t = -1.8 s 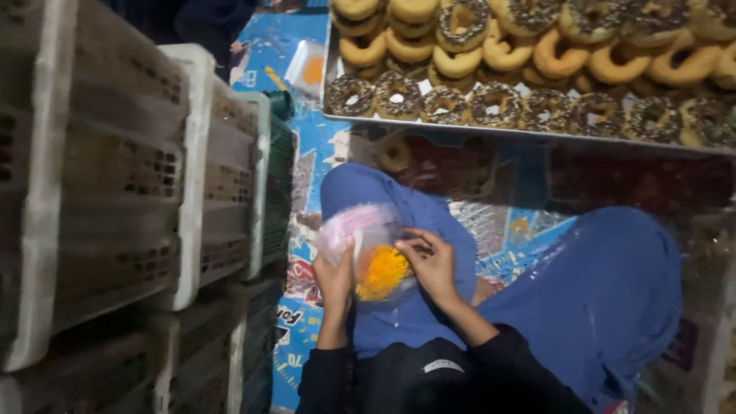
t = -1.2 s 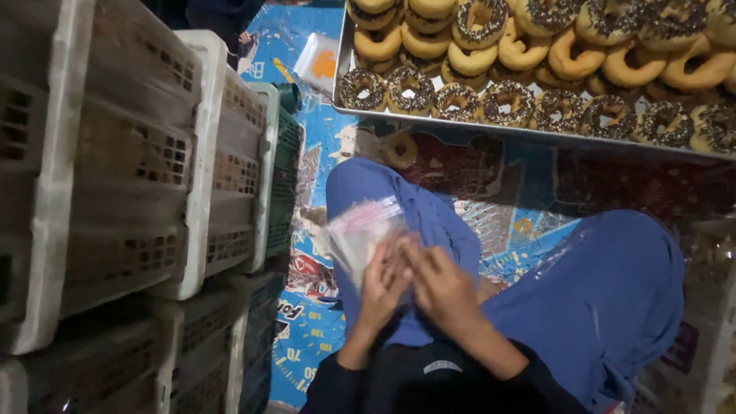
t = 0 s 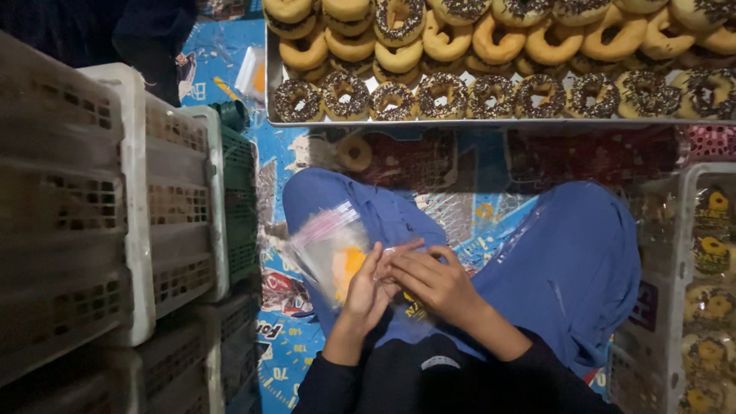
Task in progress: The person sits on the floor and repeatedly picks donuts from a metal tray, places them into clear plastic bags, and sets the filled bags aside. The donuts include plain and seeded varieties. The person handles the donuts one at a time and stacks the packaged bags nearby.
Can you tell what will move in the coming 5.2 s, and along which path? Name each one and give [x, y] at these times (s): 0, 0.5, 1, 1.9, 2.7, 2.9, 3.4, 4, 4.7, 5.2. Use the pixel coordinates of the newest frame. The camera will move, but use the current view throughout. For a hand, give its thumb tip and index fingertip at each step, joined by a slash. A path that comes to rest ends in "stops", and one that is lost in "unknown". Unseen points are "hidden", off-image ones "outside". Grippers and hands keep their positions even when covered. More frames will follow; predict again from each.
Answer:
stack of clear plastic bags with yellow logos: [336, 253] [336, 253] [336, 253] [341, 257] [337, 255] [333, 257] [333, 263] [477, 193] [479, 201] [488, 196]
clear plastic bag with yellow logo: [412, 302] [411, 283] [425, 295] [485, 213] [471, 202] [471, 202] [471, 202] hidden hidden hidden
left hand: [377, 245]/[417, 245] [397, 246]/[405, 252] [399, 248]/[401, 254] [330, 242]/[333, 234] [352, 251]/[342, 240] [352, 253]/[340, 245] [328, 266]/[302, 257] [453, 199]/[445, 184] [461, 206]/[448, 184] [449, 178]/[454, 149]
right hand: [402, 282]/[390, 267] [413, 271]/[415, 241] [425, 252]/[417, 261] [498, 198]/[501, 189] [354, 249]/[343, 235] [354, 252]/[349, 243] [357, 255]/[363, 223] [487, 192]/[509, 185] [486, 198]/[491, 198] [469, 213]/[465, 176]

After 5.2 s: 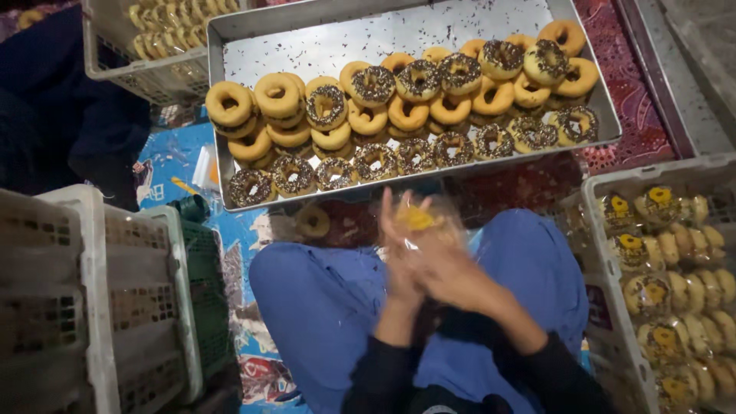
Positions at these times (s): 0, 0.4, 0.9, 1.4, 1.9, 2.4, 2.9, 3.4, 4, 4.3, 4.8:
bagged donut: [313, 222] [313, 222] [313, 222] [313, 222] [313, 222] [313, 222] [313, 222] [313, 222] [367, 246] [453, 283] [673, 222]
chocolate sprinkle donut: [419, 79] [418, 82] [377, 246] [408, 309] [401, 330] [360, 280] [317, 287] [365, 292] [428, 258] [488, 274] [678, 214]
clear plastic bag with yellow logo: [420, 221] [305, 236] [368, 241] [407, 301] [400, 323] [360, 279] [318, 284] [365, 292] [425, 259] [478, 275] [672, 215]
left hand: [392, 233]/[392, 207] [276, 231]/[286, 220] [336, 237]/[336, 210] [384, 267]/[385, 244] [384, 297]/[388, 292] [323, 310]/[301, 283] [284, 284]/[288, 284] [333, 285]/[326, 282] [377, 262]/[354, 218] [482, 307]/[473, 250] [441, 298]/[422, 249]
right hand: [422, 258]/[410, 227] [424, 103]/[418, 40] [378, 268]/[431, 200] [397, 275]/[391, 258] [410, 283]/[409, 267] [356, 304]/[357, 252] [343, 264]/[339, 267] [367, 296]/[368, 271] [436, 254]/[430, 230] [454, 304]/[465, 251] [653, 217]/[698, 205]

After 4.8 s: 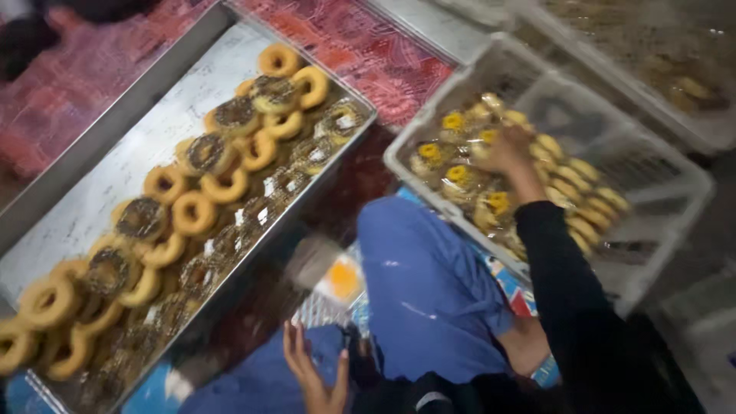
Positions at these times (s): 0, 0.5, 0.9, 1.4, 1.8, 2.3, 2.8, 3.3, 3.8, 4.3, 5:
chocolate sprinkle donut: [141, 220] [141, 220] [141, 220] [141, 220] [163, 305] [181, 411] outside outside outside [250, 397] [249, 319]
clear plastic bag with yellow logo: hidden hidden [318, 296] [187, 368] [171, 381] outside outside outside outside [249, 397] [249, 319]
left hand: [342, 349]/[295, 323] outside/[251, 407] [296, 329]/[277, 320] [166, 376]/[178, 356] [144, 405]/[152, 380] [167, 399]/[158, 378] [258, 398]/[262, 393] outside outside outside [332, 284]/[335, 277]
right hand: [476, 149]/[500, 119] [340, 261]/[340, 259] [336, 296]/[330, 291] [219, 336]/[209, 311] [182, 315]/[167, 229] outside outside [312, 312]/[274, 270] [231, 411]/[217, 395] [296, 339]/[298, 335] [342, 296]/[331, 290]

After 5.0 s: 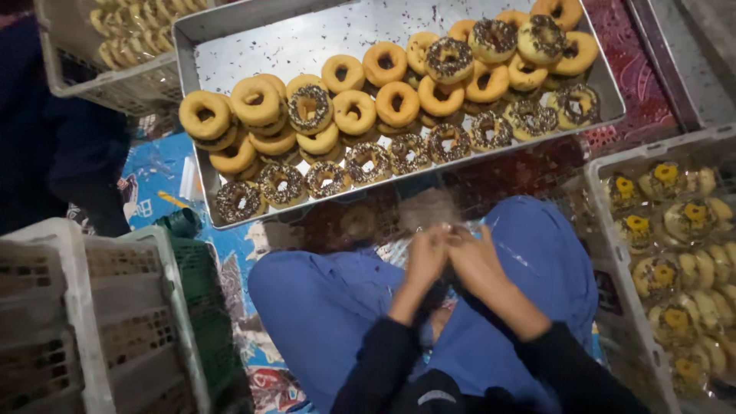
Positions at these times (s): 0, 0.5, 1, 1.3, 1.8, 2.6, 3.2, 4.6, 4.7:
chocolate sprinkle donut: [309, 107] [309, 107] [331, 258] [331, 272] [403, 340] [344, 325] [335, 315] hidden hidden
chocolate sprinkle donut: [449, 59] [449, 59] [449, 59] [449, 59] [449, 59] [449, 59] [449, 59] [442, 72] [430, 68]
clear plastic bag with yellow logo: hidden [262, 249] [322, 250] [327, 252] [399, 317] [346, 320] [337, 312] hidden hidden
left hand: [451, 234]/[451, 230] [238, 250]/[249, 243] [269, 246]/[281, 229] [298, 252]/[296, 230] [374, 305]/[376, 303] [302, 293]/[315, 283] [320, 317]/[314, 330] [295, 242]/[309, 233] [292, 241]/[307, 229]
right hand: [449, 250]/[440, 240] [317, 148]/[323, 86] [339, 280]/[362, 201] [352, 304]/[340, 290] [390, 324]/[375, 312] [341, 328]/[340, 320] [356, 304]/[359, 313] [424, 93]/[461, 53] [419, 93]/[451, 48]

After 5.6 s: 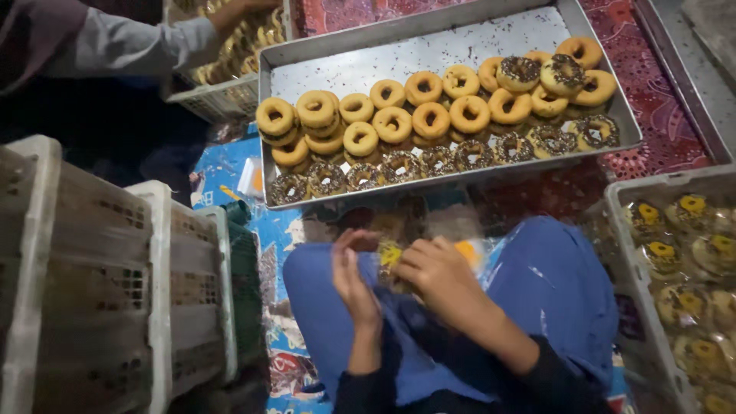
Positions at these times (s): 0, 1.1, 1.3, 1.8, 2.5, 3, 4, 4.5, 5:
chocolate sprinkle donut: [397, 267] [369, 266] [370, 302] [351, 284] [375, 228] [390, 220] stops
clear plastic bag with yellow logo: [392, 260] [369, 268] [370, 306] [351, 284] [375, 228] [390, 220] stops
clear plastic bag with yellow logo: hidden hidden hidden hidden hidden hidden [457, 246] [505, 222] [359, 224]
left hand: [359, 257]/[353, 241] [348, 290]/[316, 264] [345, 266]/[353, 268] [329, 286]/[326, 296] [388, 234]/[374, 225] [433, 288]/[428, 279] [419, 286]/[415, 278] [511, 255]/[512, 238] [333, 210]/[339, 203]
right hand: [410, 280]/[400, 265] [367, 293]/[376, 238] [369, 289]/[367, 260] [370, 282]/[373, 290] [453, 256]/[460, 242] [454, 251]/[457, 243] [454, 239]/[462, 234] [488, 257]/[489, 228] [489, 86]/[547, 52]

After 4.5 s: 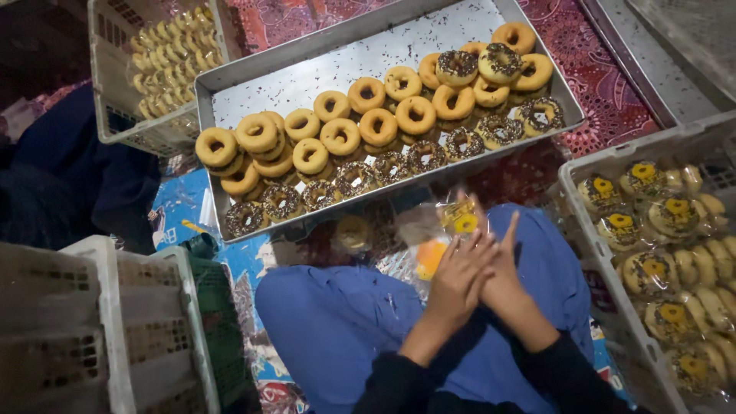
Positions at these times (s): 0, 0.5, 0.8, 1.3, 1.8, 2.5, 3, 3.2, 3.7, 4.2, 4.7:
chocolate sprinkle donut: [457, 67] [455, 61] [421, 64] [378, 260] [358, 257] [387, 283] [404, 311] [402, 314] [301, 261] [352, 322] [326, 348]
clear plastic bag with yellow logo: [461, 220] [318, 243] [316, 225] [336, 238] [340, 250] [382, 282] [402, 309] [399, 311] [300, 263] [351, 322] [325, 345]
left hand: [469, 253]/[469, 235] [289, 233]/[294, 224] [287, 222]/[302, 205] [313, 247]/[316, 219] [330, 254]/[337, 211] [358, 283]/[349, 259] [388, 286]/[391, 278] [387, 293]/[390, 283] [305, 294]/[295, 273] [315, 277]/[325, 279] [297, 308]/[299, 307]
right hand: [451, 256]/[449, 226] [430, 81]/[480, 39] [420, 89]/[461, 30] [387, 281]/[433, 208] [366, 285]/[344, 272] [391, 294]/[377, 276] [404, 291]/[382, 273] [401, 297]/[388, 281] [391, 277]/[398, 208] [351, 282]/[341, 267] [327, 329]/[330, 326]

